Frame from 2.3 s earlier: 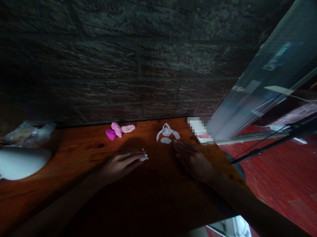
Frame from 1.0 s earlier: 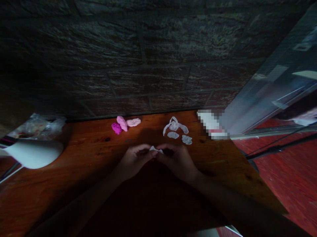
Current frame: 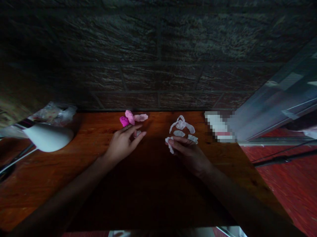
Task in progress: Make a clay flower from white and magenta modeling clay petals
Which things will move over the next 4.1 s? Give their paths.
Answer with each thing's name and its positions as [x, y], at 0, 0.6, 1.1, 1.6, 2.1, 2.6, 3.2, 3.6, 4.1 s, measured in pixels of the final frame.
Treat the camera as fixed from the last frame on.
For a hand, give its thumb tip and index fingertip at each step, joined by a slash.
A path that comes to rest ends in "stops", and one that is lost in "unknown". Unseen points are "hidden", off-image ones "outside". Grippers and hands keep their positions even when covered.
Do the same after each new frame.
white clay petal: [169, 145] [159, 150] [160, 148] [162, 147] [163, 146] [162, 146] [159, 146] [160, 147] [162, 147]
left hand: [145, 135]/[144, 126] [159, 155]/[161, 148] [159, 148]/[162, 150] [160, 154]/[167, 152] [162, 149]/[162, 156] [159, 150]/[161, 154] [165, 153]/[165, 157] [162, 150]/[162, 160] [165, 152]/[163, 162]
right hand: [168, 140]/[167, 139] [160, 151]/[157, 149] [157, 156]/[156, 149] [162, 148]/[158, 146] [163, 149]/[162, 145] [160, 150]/[157, 147] [162, 145]/[160, 147] [160, 147]/[156, 152] [162, 147]/[158, 149]

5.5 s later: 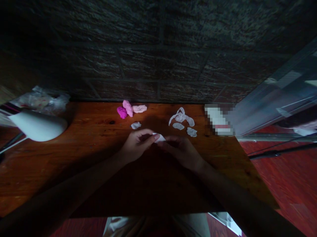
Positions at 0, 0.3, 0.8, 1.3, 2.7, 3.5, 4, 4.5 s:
white clay petal: [159, 138] [159, 138] [160, 139] [158, 140] [160, 144] [162, 146] [159, 143] [159, 144]
left hand: [160, 137]/[158, 141] [160, 138]/[158, 142] [156, 130]/[154, 142] [159, 135]/[156, 142] [161, 141]/[160, 143] [162, 143]/[164, 143] [161, 140]/[160, 142] [161, 137]/[157, 146]
right hand: [158, 144]/[156, 145] [157, 143]/[157, 146] [160, 140]/[160, 143] [158, 142]/[158, 145] [162, 139]/[161, 139] [162, 140]/[160, 137] [163, 141]/[162, 136] [162, 142]/[162, 135]

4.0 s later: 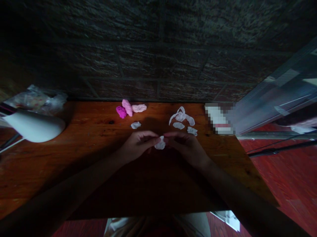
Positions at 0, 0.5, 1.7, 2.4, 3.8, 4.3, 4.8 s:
white clay petal: [160, 143] [159, 144] [164, 143] [161, 141] [161, 143] [170, 132] [171, 132]
left hand: [161, 140]/[161, 142] [162, 136]/[158, 145] [162, 142]/[162, 141] [161, 139]/[161, 137] [161, 139]/[160, 145] [160, 138]/[161, 140] [171, 155]/[170, 134]
right hand: [164, 141]/[163, 136] [163, 141]/[163, 135] [164, 139]/[163, 133] [162, 141]/[160, 139] [164, 142]/[164, 134] [175, 130]/[172, 130] [177, 136]/[172, 134]

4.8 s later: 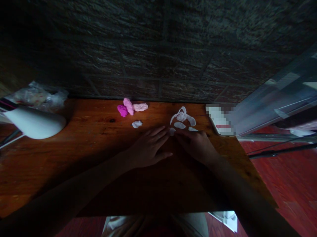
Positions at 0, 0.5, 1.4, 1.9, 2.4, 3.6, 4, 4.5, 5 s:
white clay lump: [137, 124] [137, 124] [137, 124] [137, 124] [139, 125] [162, 147] [161, 142] [147, 126] [138, 120]
white clay petal: hidden hidden hidden hidden hidden hidden hidden [175, 141] [168, 151]
left hand: [172, 155]/[171, 134] [175, 161]/[174, 134] [173, 160]/[173, 134] [173, 161]/[171, 135] [143, 126]/[145, 124] [163, 150]/[166, 150] [158, 140]/[158, 137] [146, 125]/[148, 124] [139, 120]/[140, 116]
right hand: [178, 136]/[173, 134] [179, 137]/[172, 131] [180, 138]/[175, 128] [178, 140]/[174, 129] [179, 137]/[176, 126] [165, 151]/[162, 147] [173, 147]/[169, 142] [177, 144]/[170, 129] [166, 160]/[163, 156]

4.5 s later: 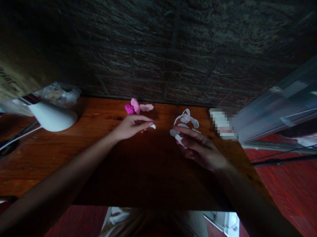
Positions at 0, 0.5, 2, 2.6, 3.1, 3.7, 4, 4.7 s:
white clay lump: [153, 126] [144, 120] stops
white clay petal: [180, 140] [172, 149] [174, 148] [173, 147] [173, 147] [173, 145] [170, 148] hidden
left hand: [152, 125]/[154, 124] [145, 120]/[145, 116] [169, 153]/[183, 147] [170, 153]/[177, 152] [171, 152]/[176, 139] [172, 155]/[178, 136] [173, 154]/[180, 142] [175, 162]/[183, 146]
right hand: [181, 143]/[175, 129] [171, 157]/[168, 154] [171, 152]/[169, 156] [169, 154]/[167, 155] [174, 144]/[171, 145] [174, 143]/[171, 141] [171, 143]/[168, 147] [170, 152]/[164, 141]

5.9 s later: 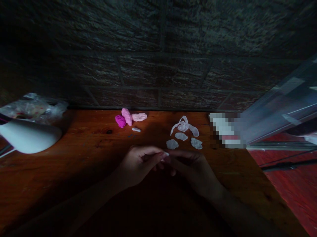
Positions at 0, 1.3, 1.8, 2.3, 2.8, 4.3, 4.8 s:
left hand: [166, 155]/[168, 160] [164, 153]/[162, 163] [168, 159]/[165, 169] [170, 159]/[168, 166] [169, 160]/[172, 159] [165, 156]/[166, 157] [165, 154]/[165, 157]
right hand: [165, 159]/[160, 156] [166, 155]/[165, 159] [165, 154]/[162, 153] [165, 153]/[163, 155] [164, 152]/[163, 155] [161, 159]/[160, 160] [162, 160]/[161, 165]

